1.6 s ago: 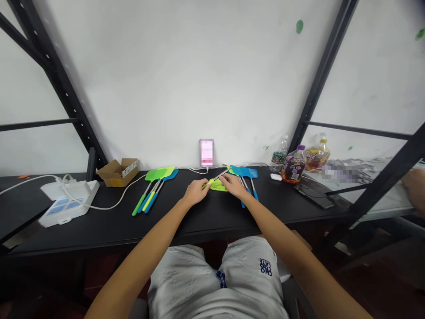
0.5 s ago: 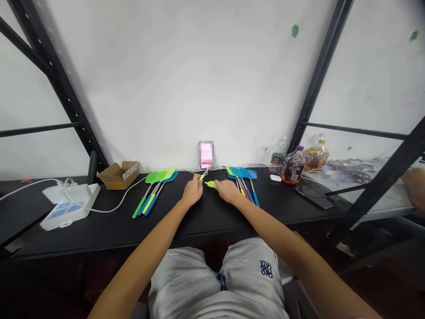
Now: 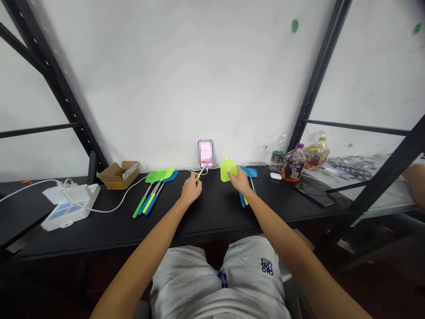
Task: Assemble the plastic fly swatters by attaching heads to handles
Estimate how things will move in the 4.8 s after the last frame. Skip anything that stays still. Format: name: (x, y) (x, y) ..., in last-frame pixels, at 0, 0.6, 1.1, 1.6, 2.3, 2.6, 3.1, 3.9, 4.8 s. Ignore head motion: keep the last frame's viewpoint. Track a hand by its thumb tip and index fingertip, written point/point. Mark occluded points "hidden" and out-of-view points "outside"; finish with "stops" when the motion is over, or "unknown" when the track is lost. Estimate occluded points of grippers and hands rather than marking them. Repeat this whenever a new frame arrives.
lime swatter head: (228, 170) (231, 170) (231, 169) (232, 171) (232, 172) (231, 173) (230, 173) (235, 161) (239, 158)
lime-grip swatter handle: (199, 176) (199, 179) (199, 180) (199, 181) (201, 185) (201, 184) (200, 183) (208, 183) (245, 187)
left hand: (199, 181)/(199, 177) (199, 181)/(203, 180) (200, 182)/(204, 181) (200, 183)/(205, 182) (201, 186)/(206, 188) (201, 186)/(206, 186) (201, 185)/(206, 184) (210, 185)/(213, 188) (208, 184)/(209, 185)
right hand: (229, 172)/(229, 170) (233, 167)/(232, 167) (234, 165)/(232, 165) (232, 168)/(233, 167) (230, 170)/(232, 168) (230, 170)/(232, 169) (230, 170)/(231, 169) (227, 169)/(223, 171) (240, 168)/(242, 178)

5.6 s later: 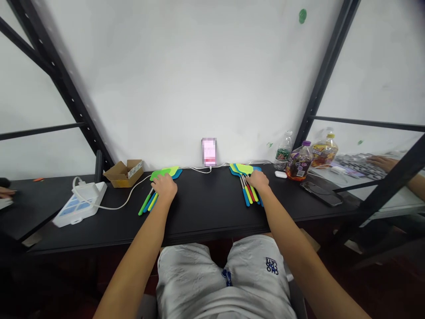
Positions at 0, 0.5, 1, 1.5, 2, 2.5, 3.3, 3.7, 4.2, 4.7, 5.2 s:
lime swatter head: (173, 170) (173, 170) (173, 167) (202, 169) (222, 178) (221, 178) (219, 173) (220, 172) (221, 171) (223, 170) (223, 174)
lime swatter grip: (153, 203) (152, 204) (152, 205) (166, 192) (172, 191) (171, 192) (171, 195) stops
left hand: (169, 180)/(167, 179) (165, 185)/(162, 184) (167, 180)/(164, 180) (196, 176)/(194, 175) (207, 183)/(201, 186) (207, 183)/(200, 187) stops
right hand: (247, 179)/(251, 178) (247, 172)/(248, 175) (246, 171)/(247, 174) (245, 166)/(244, 172) (234, 167)/(234, 178) (232, 169)/(234, 177) (227, 176)/(232, 179) (228, 175)/(233, 178) (230, 174)/(232, 176) stops

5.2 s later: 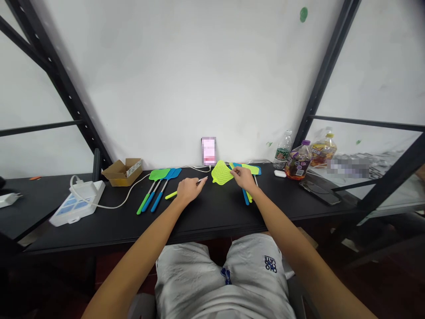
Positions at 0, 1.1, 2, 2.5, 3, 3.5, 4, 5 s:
lime swatter head: (222, 173) (218, 185) stops
lime swatter grip: (172, 195) (171, 195) (172, 194) (183, 191) (202, 181) stops
metal swatter rod: (201, 180) (199, 181) (200, 180) (208, 179) (217, 174) stops

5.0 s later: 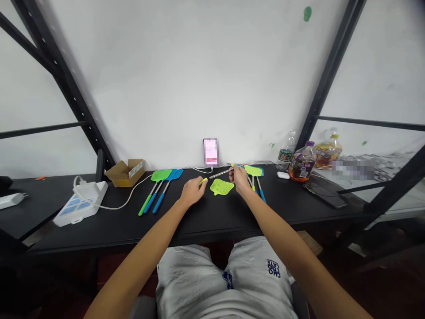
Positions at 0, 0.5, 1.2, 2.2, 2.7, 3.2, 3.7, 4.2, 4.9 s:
lime swatter head: (222, 187) (222, 187) (219, 188) (222, 184) (235, 168) (235, 168) (232, 171) (234, 166) (249, 141)
lime swatter grip: (203, 182) (205, 182) (201, 181) hidden hidden hidden (184, 189) (186, 188) (230, 185)
metal swatter rod: (221, 173) (221, 174) (214, 172) (210, 173) (212, 174) (213, 175) (212, 179) (214, 176) (238, 165)
left hand: (206, 181)/(203, 187) (208, 183)/(207, 187) (205, 181)/(204, 184) (202, 181)/(204, 181) (203, 182)/(205, 180) (203, 182)/(206, 183) (203, 184)/(205, 185) (204, 182)/(206, 183) (206, 179)/(206, 178)
right hand: (234, 162)/(232, 169) (233, 162)/(232, 170) (213, 178)/(218, 178) (220, 181)/(225, 178) (242, 161)/(244, 168) (241, 161)/(245, 169) (238, 163)/(242, 171) (239, 160)/(240, 164) (240, 156)/(237, 163)

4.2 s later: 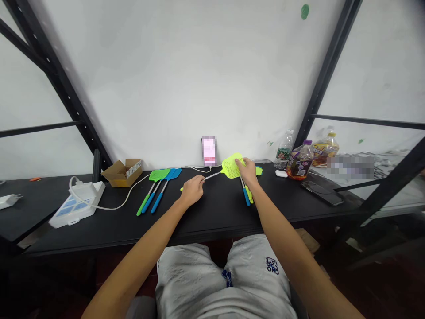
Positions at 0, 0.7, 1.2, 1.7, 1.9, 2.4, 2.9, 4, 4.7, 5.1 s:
lime swatter head: (232, 166) (247, 140) (255, 162) (254, 168) (252, 168) (250, 166) (252, 168) (256, 168) stops
lime swatter grip: (185, 188) (228, 184) (264, 191) (265, 195) stops
metal swatter rod: (212, 175) (236, 164) (260, 176) hidden hidden hidden hidden (260, 181) stops
blue swatter head: (173, 175) (173, 175) (173, 175) (173, 175) (173, 174) (173, 174) (179, 174) (211, 156) (226, 178) (224, 177)
blue swatter grip: (157, 203) (157, 203) hidden hidden hidden (179, 207) (182, 207) hidden (177, 197) (175, 199)
metal swatter rod: (165, 187) (165, 187) hidden hidden hidden hidden hidden (199, 173) (210, 184) (209, 183)
left hand: (202, 181)/(205, 183) (204, 178)/(204, 177) (170, 185)/(165, 181) (170, 186)/(165, 183) (173, 190)/(169, 185) (179, 188)/(174, 187) (182, 186)/(178, 186) (199, 176)/(197, 176) (211, 185)/(211, 187) (210, 185)/(208, 189)
right hand: (237, 159)/(238, 163) (238, 155)/(235, 162) (257, 171)/(259, 178) (249, 176)/(259, 178) (251, 178)/(257, 179) (254, 179)/(255, 179) (256, 178)/(258, 177) (259, 165)/(258, 169) (235, 173)/(237, 178) (232, 176)/(235, 180)

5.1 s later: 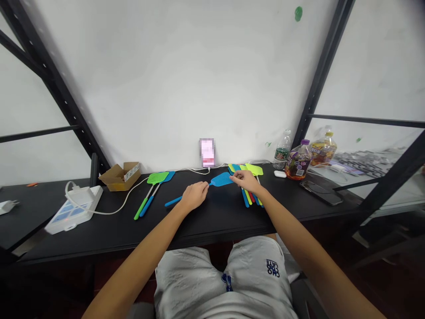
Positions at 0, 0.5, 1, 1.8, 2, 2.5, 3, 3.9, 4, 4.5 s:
blue swatter grip: (173, 202) (171, 205) (171, 203) (187, 196) (194, 193) (210, 185) (212, 183) (205, 185) stops
metal swatter rod: (207, 185) (205, 183) (205, 189) (215, 183) (219, 180) (226, 175) (227, 172) (232, 177) stops
left hand: (208, 187)/(207, 191) (207, 185)/(206, 189) (211, 188)/(205, 195) (214, 187)/(215, 188) (212, 185)/(212, 186) (213, 187)/(214, 186) (213, 186)/(213, 188) (205, 187)/(205, 187) stops
right hand: (231, 177)/(234, 181) (229, 181)/(236, 183) (231, 180)/(236, 183) (218, 180)/(222, 188) (225, 171)/(230, 182) (219, 178)/(220, 181) (225, 170)/(226, 178) (229, 168)/(230, 175) stops

